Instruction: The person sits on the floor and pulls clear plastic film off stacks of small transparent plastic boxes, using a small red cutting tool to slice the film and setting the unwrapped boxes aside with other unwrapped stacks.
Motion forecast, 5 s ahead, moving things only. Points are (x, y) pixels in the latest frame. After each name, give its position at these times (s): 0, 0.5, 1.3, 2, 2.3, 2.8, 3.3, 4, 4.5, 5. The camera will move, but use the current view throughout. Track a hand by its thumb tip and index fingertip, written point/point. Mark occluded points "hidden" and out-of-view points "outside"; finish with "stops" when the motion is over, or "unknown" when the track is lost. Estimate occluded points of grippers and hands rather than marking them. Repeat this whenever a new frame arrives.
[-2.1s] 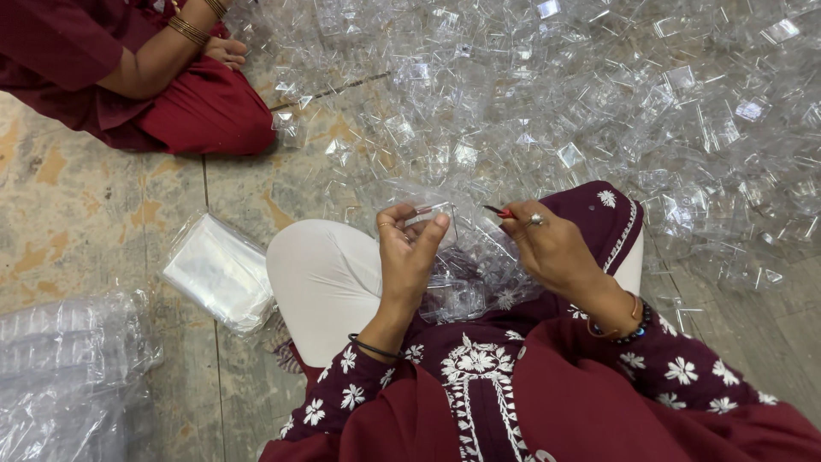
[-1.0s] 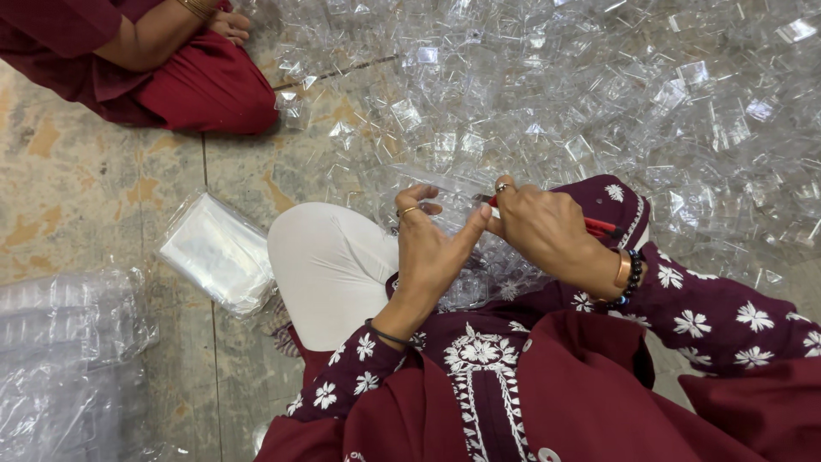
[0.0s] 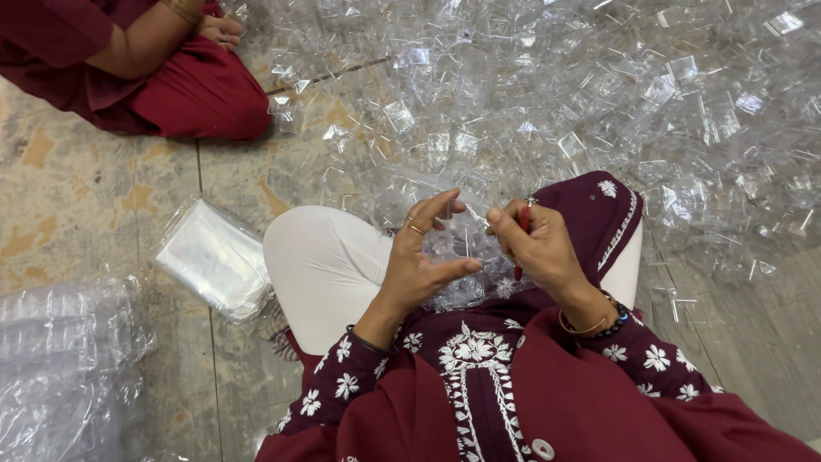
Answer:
small red cutter: (523, 225) (499, 234) (564, 201) (521, 258) (515, 256) (515, 258) (515, 141) (507, 195) (509, 208) (497, 202)
clear plastic bag: (462, 237) (462, 237) (461, 236) (441, 223) (450, 222) (452, 231) (472, 252) stops
small clear plastic box: (467, 231) (465, 238) (527, 196) hidden hidden hidden hidden hidden hidden hidden
small clear plastic box: hidden hidden hidden hidden hidden hidden hidden (462, 148) (471, 186) (451, 180)
left hand: (482, 271)/(454, 192) (421, 217)/(453, 199) (465, 272)/(449, 237) (377, 223)/(412, 222) (414, 240)/(445, 243) (420, 270)/(457, 284) (419, 273)/(439, 275) (457, 163)/(454, 138) (489, 206)/(477, 160) (450, 181)/(443, 161)
right hand: (495, 212)/(499, 235) (466, 266)/(477, 209) (519, 213)/(546, 170) (493, 275)/(492, 223) (474, 268)/(503, 215) (490, 298)/(486, 237) (498, 138)/(500, 133) (498, 153)/(483, 137) (506, 160)/(487, 173) (462, 192)/(472, 159)

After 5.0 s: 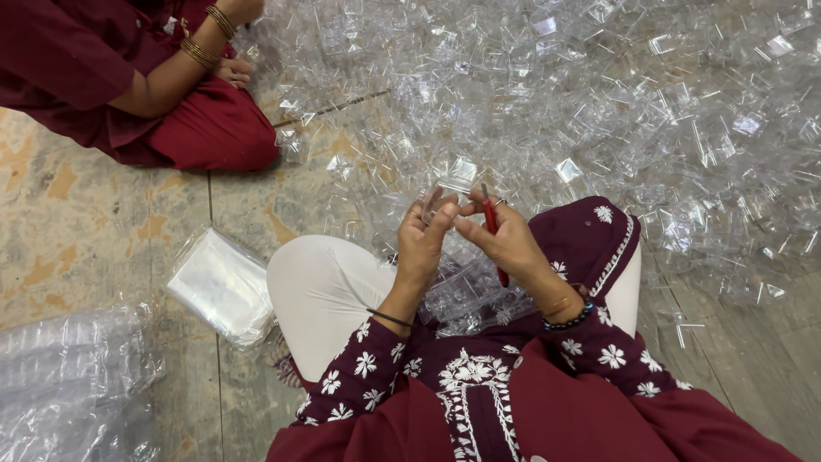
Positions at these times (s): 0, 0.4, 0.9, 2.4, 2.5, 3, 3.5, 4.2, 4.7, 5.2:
small red cutter: (494, 228) (493, 224) (501, 234) (718, 275) (641, 257) (545, 261) (567, 246) (517, 274) (521, 175) (508, 205)
small clear plastic box: (449, 208) (454, 206) (468, 226) hidden hidden hidden hidden hidden hidden hidden
small clear plastic box: hidden hidden hidden (690, 238) (604, 225) (502, 244) (530, 239) (480, 309) (476, 310) (468, 311)
left hand: (448, 209)/(441, 189) (453, 220)/(448, 201) (467, 243)/(452, 211) (459, 271)/(465, 254) (502, 273)/(504, 239) (478, 240)/(501, 226) (467, 254)/(463, 227) (482, 346)/(474, 278) (475, 337)/(471, 278) (444, 183)/(460, 168)
right hand: (459, 220)/(468, 187) (470, 217)/(463, 213) (470, 224)/(473, 214) (695, 263)/(700, 256) (621, 257)/(623, 225) (532, 263)/(517, 235) (553, 229)/(550, 217) (484, 284)/(504, 273) (495, 163)/(501, 158) (481, 186)/(476, 182)

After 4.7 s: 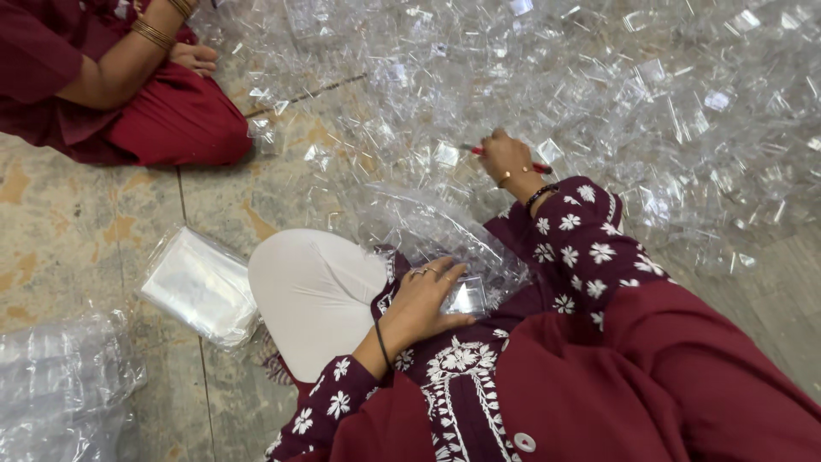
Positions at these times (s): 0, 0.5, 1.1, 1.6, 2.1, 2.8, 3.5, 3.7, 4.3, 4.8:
small red cutter: (504, 158) (494, 188) (506, 216) (565, 237) (510, 239) (515, 155) (497, 211) (491, 222) (507, 200) (498, 209)
small clear plastic box: hidden (451, 176) (464, 202) (523, 240) (483, 267) hidden hidden hidden hidden hidden
small clear plastic box: hidden hidden hidden hidden hidden (477, 169) (462, 191) (459, 201) (457, 249) (446, 254)
left hand: (467, 321)/(460, 264) (429, 168)/(444, 153) (444, 209)/(452, 180) (467, 304)/(455, 247) (467, 313)/(474, 266) (428, 214)/(439, 204) (431, 191)/(436, 174) (433, 201)/(442, 183) (427, 213)/(473, 239) (417, 236)/(465, 247)
right hand: (477, 146)/(484, 141) (466, 170)/(461, 167) (495, 189)/(482, 177) (529, 236)/(522, 225) (486, 245)/(505, 226) (490, 154)/(488, 152) (461, 217)/(467, 177) (451, 224)/(471, 174) (469, 214)/(467, 216) (520, 175)/(494, 192)

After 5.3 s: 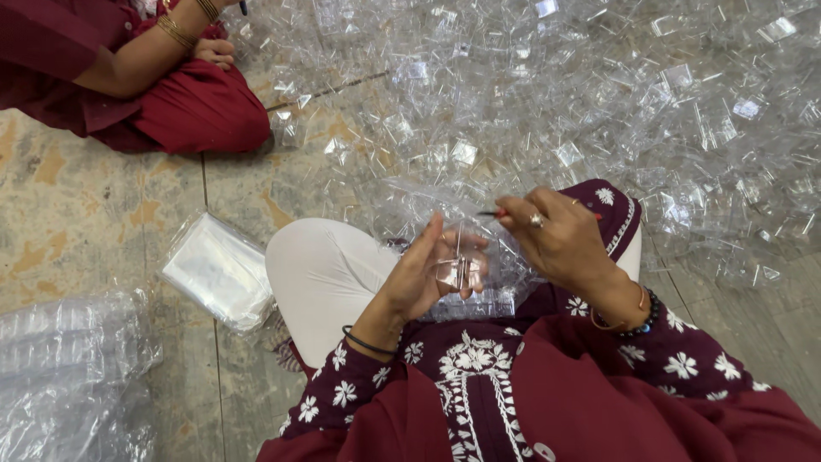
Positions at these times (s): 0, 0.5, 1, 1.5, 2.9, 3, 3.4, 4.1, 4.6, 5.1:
small red cutter: (503, 214) (606, 209) (544, 258) (567, 187) (508, 249) (470, 258) (451, 254) (471, 234) (485, 212) (483, 251)
small clear plastic box: (460, 261) (557, 215) (501, 275) hidden hidden hidden hidden hidden hidden hidden
left hand: (429, 217)/(482, 247) (509, 318)/(492, 254) (470, 315)/(469, 258) (508, 297)/(498, 239) (431, 281)/(404, 209) (433, 279)/(405, 208) (437, 275)/(405, 210) (414, 283)/(376, 221) (406, 278)/(404, 219) (425, 294)/(404, 229)
right hand: (503, 220)/(505, 199) (574, 195)/(573, 192) (522, 259)/(518, 250) (540, 196)/(547, 186) (481, 257)/(489, 244) (449, 261)/(451, 253) (439, 261)/(445, 249) (445, 243)/(443, 242) (493, 215)/(480, 233) (458, 297)/(488, 266)

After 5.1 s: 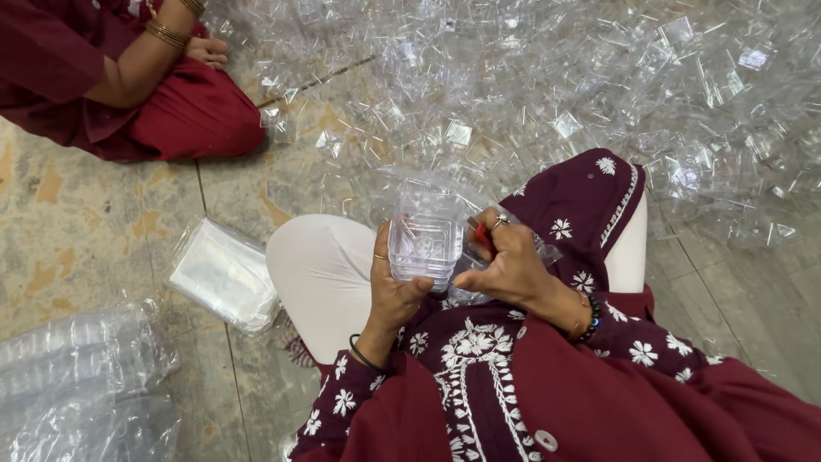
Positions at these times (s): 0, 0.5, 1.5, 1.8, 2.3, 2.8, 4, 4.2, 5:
small red cutter: (482, 235) (482, 238) (504, 213) (498, 221) (498, 263) (501, 261) (570, 231) (601, 152) (530, 167)
stack of clear plastic boxes: (426, 237) (433, 239) (442, 241) (440, 239) (424, 232) (378, 228) (484, 264) (494, 276) (482, 279)
left hand: (427, 283)/(401, 218) (441, 285)/(425, 223) (446, 281)/(407, 219) (442, 277)/(403, 217) (434, 264)/(386, 210) (400, 253)/(353, 208) (472, 297)/(470, 240) (479, 307)/(481, 251) (452, 160)/(462, 143)
right hand: (460, 284)/(489, 249) (455, 289)/(492, 254) (485, 284)/(509, 220) (477, 276)/(503, 225) (482, 292)/(505, 265) (490, 270)/(495, 254) (543, 252)/(533, 219) (575, 168)/(587, 156) (498, 159)/(498, 166)

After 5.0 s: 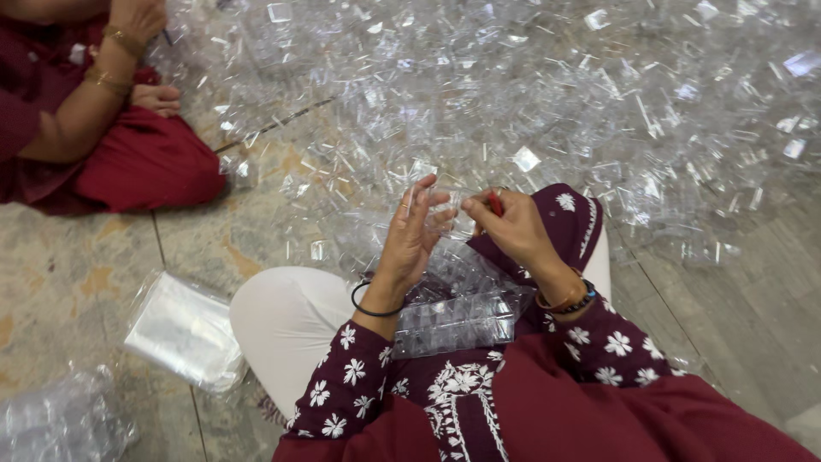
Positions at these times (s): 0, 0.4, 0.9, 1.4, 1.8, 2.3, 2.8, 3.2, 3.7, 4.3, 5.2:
small red cutter: (495, 205) (484, 229) (501, 236) (547, 247) (587, 275) (539, 200) (466, 179) (514, 171) (481, 190) (448, 250) (470, 235)
clear plastic bag: (455, 285) (455, 285) (455, 285) (455, 285) (429, 276) (438, 278) (437, 285) stops
small clear plastic box: (439, 212) (440, 215) (452, 217) (512, 230) (535, 274) hidden hidden hidden hidden hidden hidden
small clear plastic box: hidden hidden hidden hidden hidden hidden hidden (460, 163) (439, 182) (402, 218) (416, 241)
left hand: (419, 202)/(429, 182) (410, 207)/(411, 185) (430, 237)/(420, 191) (476, 275)/(471, 236) (488, 334)/(482, 274) (507, 337)/(492, 271) (449, 288)/(433, 254) (439, 183)/(420, 166) (427, 180)/(418, 160) (394, 230)/(382, 195) (440, 262)/(411, 200)
right hand: (464, 200)/(465, 205) (446, 248)/(458, 187) (476, 230)/(468, 210) (547, 213)/(518, 205) (556, 282)/(546, 254) (506, 219)/(521, 202) (454, 193)/(466, 182) (481, 180)/(483, 174) (446, 201)/(449, 157) (433, 212)/(407, 207) (437, 226)/(429, 222)

